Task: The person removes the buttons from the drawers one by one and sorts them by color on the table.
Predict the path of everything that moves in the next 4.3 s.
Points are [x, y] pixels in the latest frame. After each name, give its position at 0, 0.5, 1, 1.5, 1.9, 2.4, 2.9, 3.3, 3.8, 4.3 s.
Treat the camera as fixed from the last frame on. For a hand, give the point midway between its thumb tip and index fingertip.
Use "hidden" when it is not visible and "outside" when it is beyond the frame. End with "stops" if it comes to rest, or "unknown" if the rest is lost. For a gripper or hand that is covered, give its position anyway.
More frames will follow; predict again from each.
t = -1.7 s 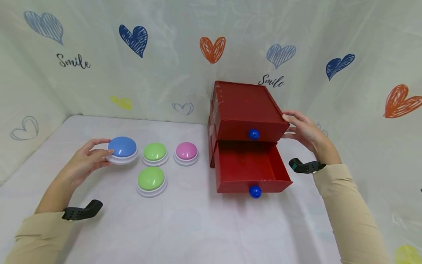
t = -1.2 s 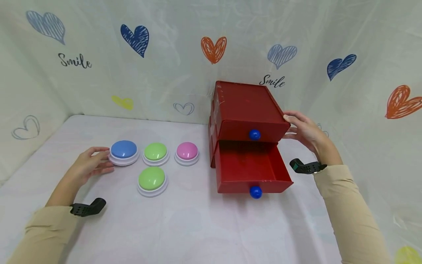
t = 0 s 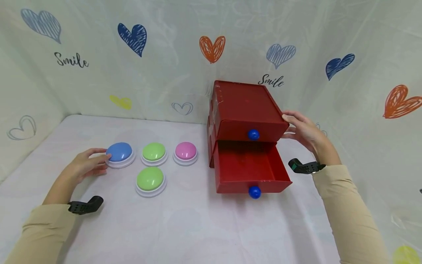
left hand: [103, 153] [98, 152] [112, 144] [166, 165] [223, 196] [255, 203] [256, 199] [257, 198] [257, 193] [256, 189]

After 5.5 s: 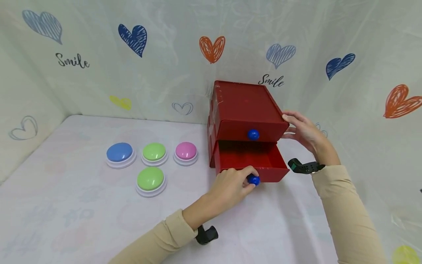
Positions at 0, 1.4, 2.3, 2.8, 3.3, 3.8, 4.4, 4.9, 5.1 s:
red drawer with blue knob: [250, 163] [248, 153] [246, 148] stops
left hand: [256, 184] [249, 160] [246, 153] [243, 160] [232, 167] [240, 167] [241, 166] [241, 169] [242, 172]

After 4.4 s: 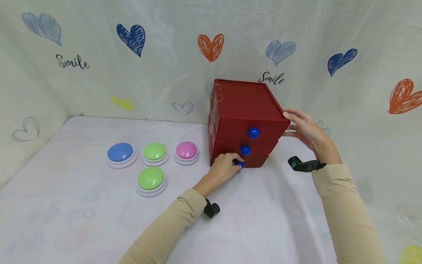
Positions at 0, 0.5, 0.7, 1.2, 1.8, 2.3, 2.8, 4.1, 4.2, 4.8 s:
red drawer with blue knob: [243, 161] [243, 163] [242, 164] [242, 167] [243, 171] [243, 174] [243, 177] [245, 181] stops
left hand: [242, 165] [242, 168] [243, 171] [244, 179] [246, 186] [248, 192] [248, 200] [249, 210] [249, 210] [253, 201]

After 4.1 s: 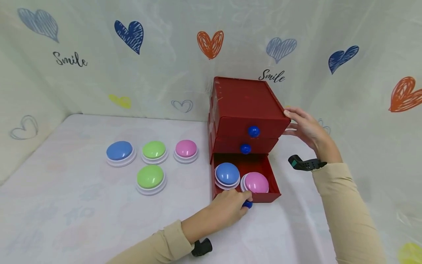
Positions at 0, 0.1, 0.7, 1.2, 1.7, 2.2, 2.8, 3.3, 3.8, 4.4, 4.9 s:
pink button with white base: [255, 183] [255, 183] [255, 183] [255, 183] [255, 183] [258, 182] [258, 182] [261, 181] [262, 180] [260, 179] [260, 175]
left hand: [249, 209] [249, 209] [253, 200] [256, 182] [256, 181] [255, 182] [254, 183] [257, 183] [262, 177] [262, 175] [258, 166]

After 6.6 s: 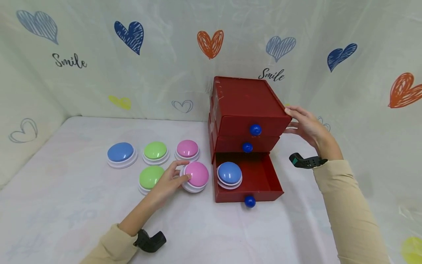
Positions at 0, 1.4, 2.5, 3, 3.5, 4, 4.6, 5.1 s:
blue button with white base: [229, 175] [229, 175] [229, 175] [229, 175] [232, 174] [233, 175] [238, 171] [241, 171]
left hand: [186, 171] [184, 176] [209, 168] [233, 171] [236, 174] [234, 176] [238, 172] [240, 172]

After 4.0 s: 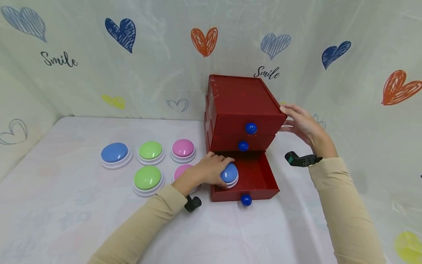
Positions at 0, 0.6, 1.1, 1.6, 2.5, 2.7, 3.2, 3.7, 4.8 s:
blue button with white base: [228, 175] [233, 171] [235, 170] [221, 167] [151, 165] [132, 166] [107, 175] [108, 180] [106, 182]
left hand: [230, 175] [234, 171] [236, 171] [223, 166] [150, 165] [129, 166] [105, 173] [107, 180] [104, 182]

